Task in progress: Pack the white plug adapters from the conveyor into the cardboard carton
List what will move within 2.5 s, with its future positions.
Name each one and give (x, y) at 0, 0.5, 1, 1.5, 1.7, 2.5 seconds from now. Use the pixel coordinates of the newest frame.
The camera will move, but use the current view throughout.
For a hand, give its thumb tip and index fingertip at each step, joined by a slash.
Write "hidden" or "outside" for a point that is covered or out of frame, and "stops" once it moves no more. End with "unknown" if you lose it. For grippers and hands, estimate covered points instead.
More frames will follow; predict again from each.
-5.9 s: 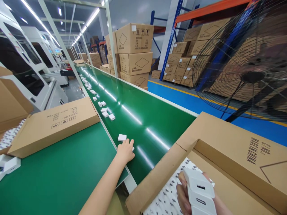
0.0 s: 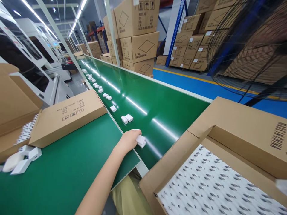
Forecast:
white plug adapter: (140, 140) (135, 130) (146, 139) (127, 121) (145, 127) (149, 138)
white plug adapter: hidden (140, 136) (140, 131) (140, 126) (153, 129) (154, 139)
left hand: (135, 139)/(141, 136) (137, 136)/(137, 131) (141, 143)/(144, 137) (125, 126)/(127, 121) (139, 130)/(143, 125) (147, 139)/(147, 135)

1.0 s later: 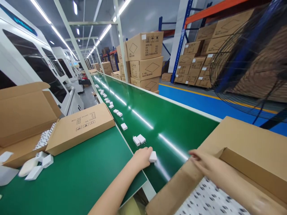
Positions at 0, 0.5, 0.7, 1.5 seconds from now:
white plug adapter: (153, 156) (135, 136) (152, 143) (156, 155)
white plug adapter: (147, 147) (147, 142) (160, 146) (161, 158)
left hand: (148, 160)/(151, 154) (133, 141)/(135, 136) (146, 146)/(150, 141) (154, 156)/(154, 152)
right hand: (179, 152)/(177, 150) (146, 143)/(148, 141) (157, 146)/(159, 144) (158, 159)/(157, 150)

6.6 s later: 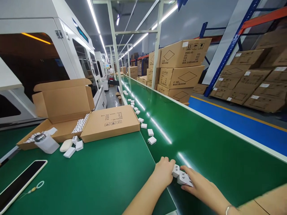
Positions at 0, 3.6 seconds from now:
bunch of white plug adapters: (176, 171) outside
left hand: (170, 174)/(175, 164) (172, 165)/(171, 157)
right hand: (185, 183)/(178, 171) outside

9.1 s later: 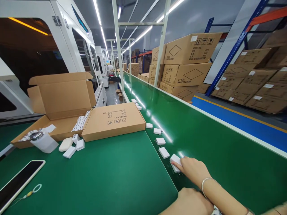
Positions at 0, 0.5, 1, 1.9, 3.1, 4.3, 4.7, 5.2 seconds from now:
stack of white plug adapters: (216, 211) (216, 214) (206, 196) outside hidden hidden hidden hidden
white plug adapter: (176, 161) (181, 166) (214, 198) hidden hidden hidden hidden hidden
white plug adapter: (164, 153) (164, 153) (164, 153) (195, 189) (207, 189) (203, 171) (186, 160) (183, 158)
white plug adapter: (157, 131) (157, 131) (157, 131) (157, 131) (157, 131) (157, 131) (227, 204) (222, 194)
left hand: outside/(208, 209) outside/(210, 207) (206, 206)/(201, 190) (176, 179)/(184, 177) (192, 188)/(188, 178) (194, 173)/(189, 160) (183, 161)/(175, 145) (178, 161)/(177, 152)
right hand: (175, 159)/(183, 167) (182, 168)/(186, 168) (226, 208)/(213, 196) (238, 212)/(221, 198) unknown

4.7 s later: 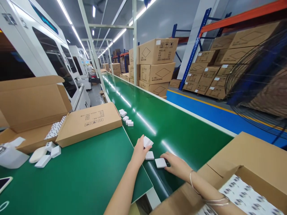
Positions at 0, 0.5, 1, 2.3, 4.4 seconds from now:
white plug adapter: (148, 142) (146, 142) (153, 152) (214, 186) hidden
white plug adapter: (161, 162) (161, 158) (161, 153) (223, 203) hidden
white plug adapter: (130, 124) (130, 124) (130, 124) (130, 124) (168, 160)
left hand: (149, 145)/(145, 133) (147, 145)/(146, 139) (148, 153)/(152, 149) (143, 144)/(146, 147) (154, 162)/(156, 156)
right hand: (165, 163)/(161, 159) (147, 157)/(145, 154) (162, 156)/(160, 151) (212, 175)/(214, 197) unknown

